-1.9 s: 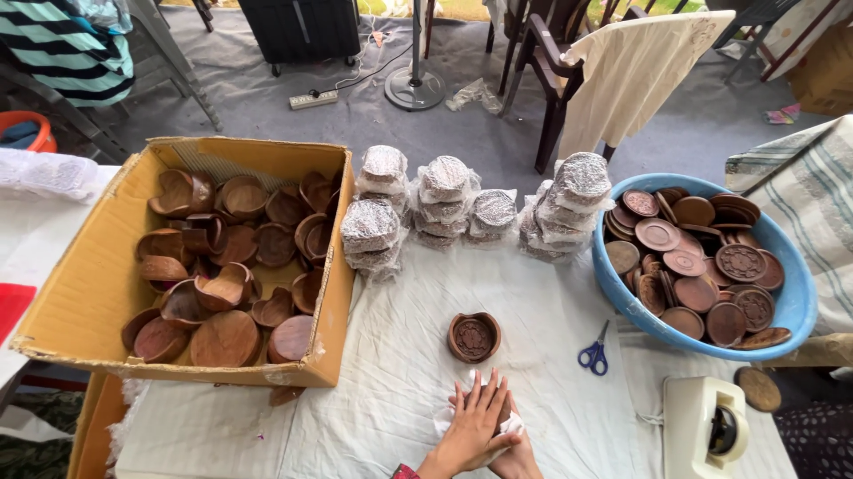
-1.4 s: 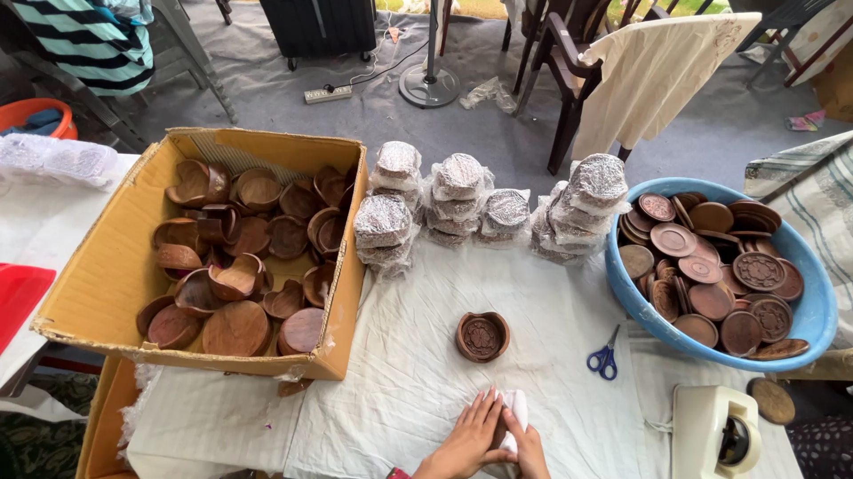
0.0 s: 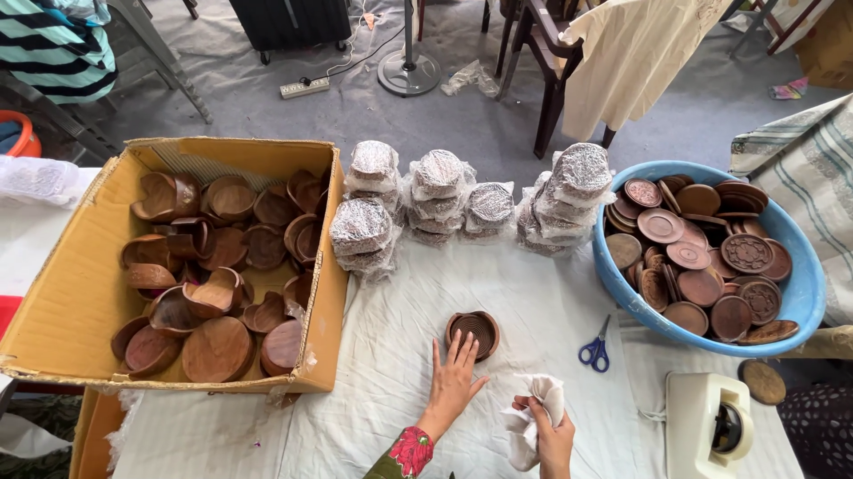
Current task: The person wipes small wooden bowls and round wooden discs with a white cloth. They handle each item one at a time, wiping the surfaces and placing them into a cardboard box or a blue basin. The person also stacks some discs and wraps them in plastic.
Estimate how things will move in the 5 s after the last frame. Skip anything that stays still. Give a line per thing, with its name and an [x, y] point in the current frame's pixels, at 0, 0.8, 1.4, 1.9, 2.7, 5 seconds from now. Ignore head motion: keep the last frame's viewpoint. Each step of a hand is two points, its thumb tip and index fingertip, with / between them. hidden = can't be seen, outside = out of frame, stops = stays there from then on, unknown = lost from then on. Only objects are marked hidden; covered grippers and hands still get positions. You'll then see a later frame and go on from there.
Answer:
white cloth: [534, 415] [494, 393] [490, 401] [504, 391] [487, 378] hidden
carved round wooden disc: [746, 253] [746, 253] [746, 253] [746, 253] [746, 253] [792, 277]
carved round wooden disc: [757, 301] [757, 301] [757, 301] [757, 301] [757, 301] [797, 294]
left hand: [489, 376]/[476, 340] [483, 385]/[480, 378] [465, 393]/[459, 376] [508, 426]/[488, 371] [495, 386]/[485, 367] [786, 298]/[786, 283]
right hand: [534, 401]/[532, 394] [532, 379]/[511, 372] [514, 394]/[516, 389] [511, 399]/[512, 380] [555, 392]/[531, 374] unknown

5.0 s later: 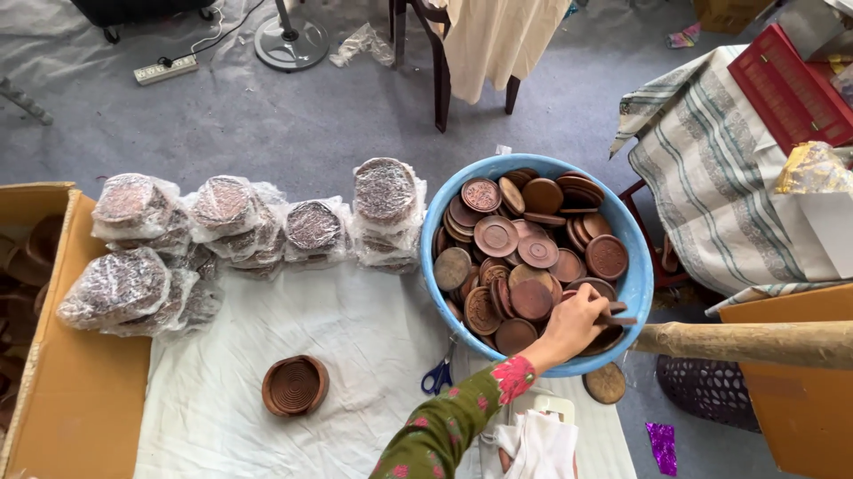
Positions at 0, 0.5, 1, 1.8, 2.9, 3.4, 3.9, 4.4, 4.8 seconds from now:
white cloth: hidden hidden [440, 461] outside [334, 453] outside outside outside [330, 461]
carved round wooden disc: [602, 307] [421, 401] [351, 468] outside outside outside [291, 469] [280, 458] [296, 477]
carved round wooden disc: [613, 321] [393, 402] [372, 428] stops
left hand: [603, 326]/[602, 310] [418, 403]/[411, 394] [355, 453]/[349, 448] [232, 465]/[291, 430] [275, 447]/[322, 430] [216, 458]/[288, 423] outside/[280, 419] outside/[294, 430] [263, 442]/[292, 426]

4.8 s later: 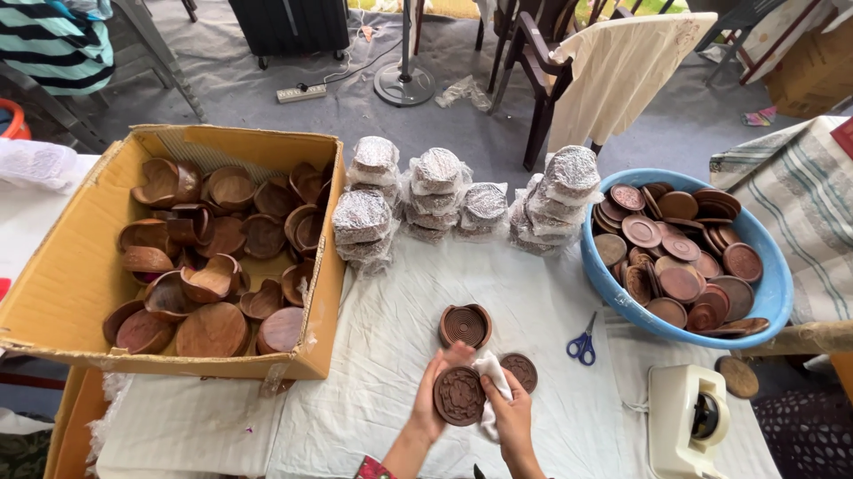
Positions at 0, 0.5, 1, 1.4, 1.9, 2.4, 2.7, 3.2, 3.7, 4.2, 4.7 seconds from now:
white cloth: [490, 386] [447, 402] [438, 424] [480, 390] [499, 434] [532, 411] [538, 407] [544, 385] [504, 365] [535, 352] [509, 374]
carved round wooden disc: [458, 395] [446, 362] [451, 373] [471, 382] [501, 394] [462, 396] [462, 323] stops
carved round wooden disc: [517, 373] [517, 373] [517, 373] [517, 373] [517, 373] [517, 373] [517, 373] [517, 373] [506, 382] [495, 391] [485, 400]
left hand: [441, 356]/[461, 351] [424, 341]/[460, 326] [431, 348]/[470, 335] [460, 360]/[479, 337] [526, 414]/[506, 351] [480, 391]/[461, 380] [469, 345]/[469, 317] [478, 359]/[470, 331] [443, 396]/[438, 371] [461, 403]/[455, 379] [446, 376]/[463, 371]
right hand: [485, 378]/[485, 364] [450, 416]/[447, 378] [445, 441]/[430, 404] [486, 389]/[483, 364] [520, 389]/[497, 387] [531, 392]/[529, 388] [543, 387]/[536, 382] [539, 375]/[542, 369] [488, 376]/[505, 343] [532, 362]/[542, 342] [500, 378]/[501, 374]

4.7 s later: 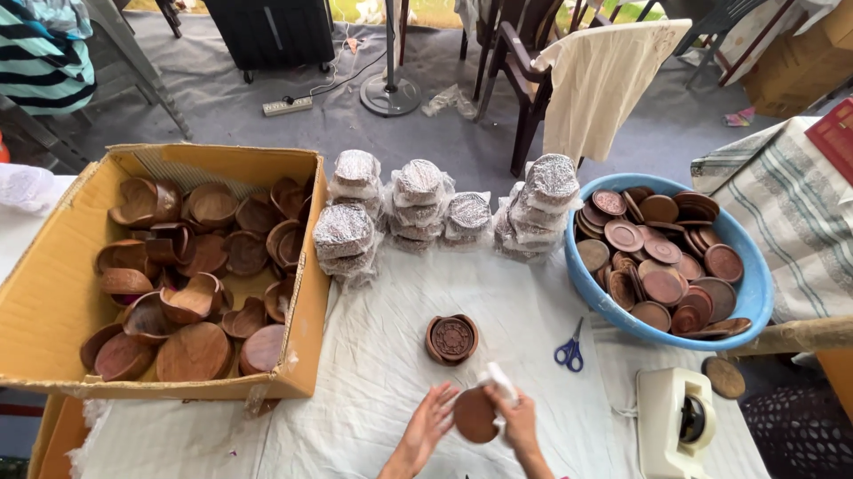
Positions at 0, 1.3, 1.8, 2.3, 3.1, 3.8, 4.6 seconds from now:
white cloth: [500, 386] [482, 429] [455, 387] [493, 399] [497, 440] [442, 429] [511, 424]
carved round wooden disc: [476, 414] [462, 413] hidden hidden [485, 422] [478, 408] [470, 393]
left hand: [435, 392]/[453, 385] [466, 388]/[461, 359] [435, 365]/[470, 354] [481, 388]/[474, 348] [507, 442]/[480, 384] [431, 387]/[460, 374] [468, 392]/[463, 381]
right hand: [490, 391]/[492, 387] [482, 400]/[471, 401] [458, 409]/[460, 369] [493, 392]/[480, 373] [497, 410]/[486, 409] [440, 444]/[449, 398] [505, 403]/[507, 399]

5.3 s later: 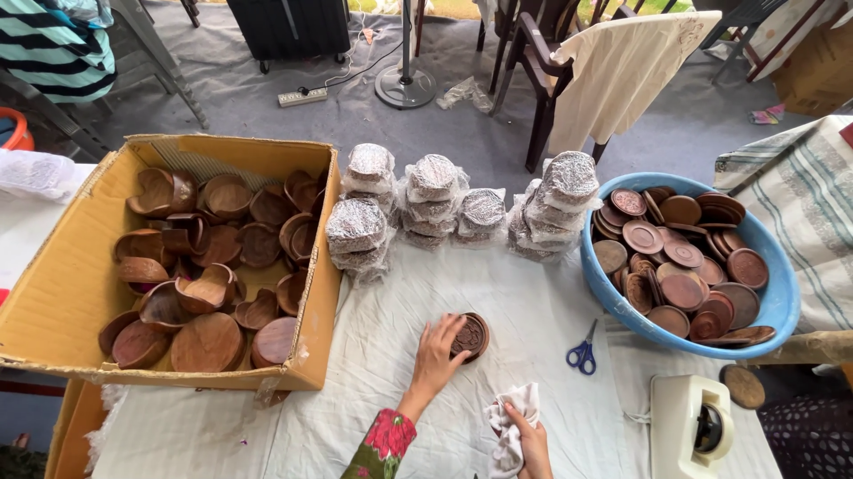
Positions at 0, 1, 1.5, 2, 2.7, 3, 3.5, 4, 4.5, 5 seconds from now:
white cloth: [512, 426] [506, 420] [628, 340] [646, 285] [655, 302] stops
carved round wooden disc: [467, 337] [467, 336] [467, 363] [467, 363] [475, 358] [478, 359] [485, 365] [482, 372] stops
small wooden holder bowl: [465, 338] [467, 339] [465, 366] [465, 366] [471, 363] [478, 364] [485, 370] [483, 375] stops
left hand: [470, 355]/[465, 317] [471, 372]/[462, 309] [455, 422]/[438, 381] [425, 419]/[418, 391] [452, 373]/[445, 351] [465, 387]/[459, 332] [471, 385]/[488, 333] [473, 395]/[479, 341] stops
right hand: [509, 406]/[508, 401] [507, 405]/[508, 400] [647, 334]/[663, 338] [614, 295]/[643, 282] [474, 391]/[495, 334] [473, 397]/[501, 329] [474, 399]/[497, 337] [474, 404]/[492, 343] [469, 405]/[483, 343] [469, 404]/[482, 343]

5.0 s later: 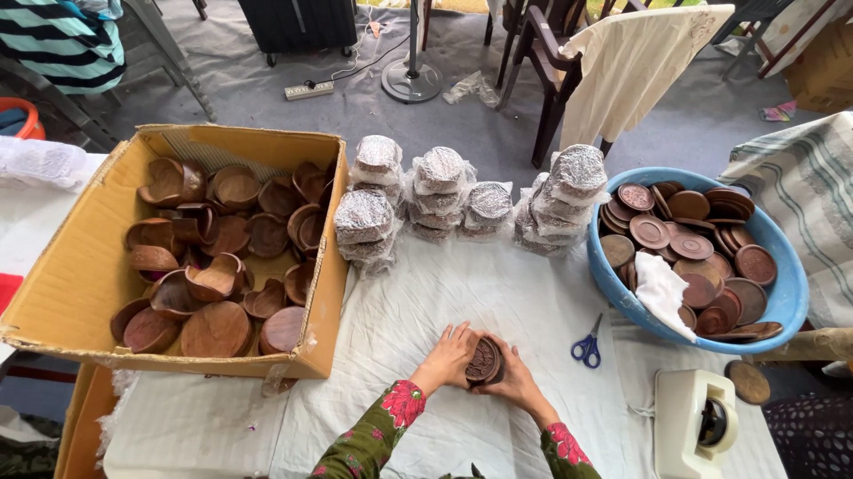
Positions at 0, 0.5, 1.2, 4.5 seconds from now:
left hand: [473, 387]/[481, 327] [459, 350]/[450, 331] [461, 356]/[449, 333] [434, 385]/[445, 377]
right hand: [473, 392]/[486, 331] [474, 389]/[492, 328] [477, 388]/[494, 325] outside

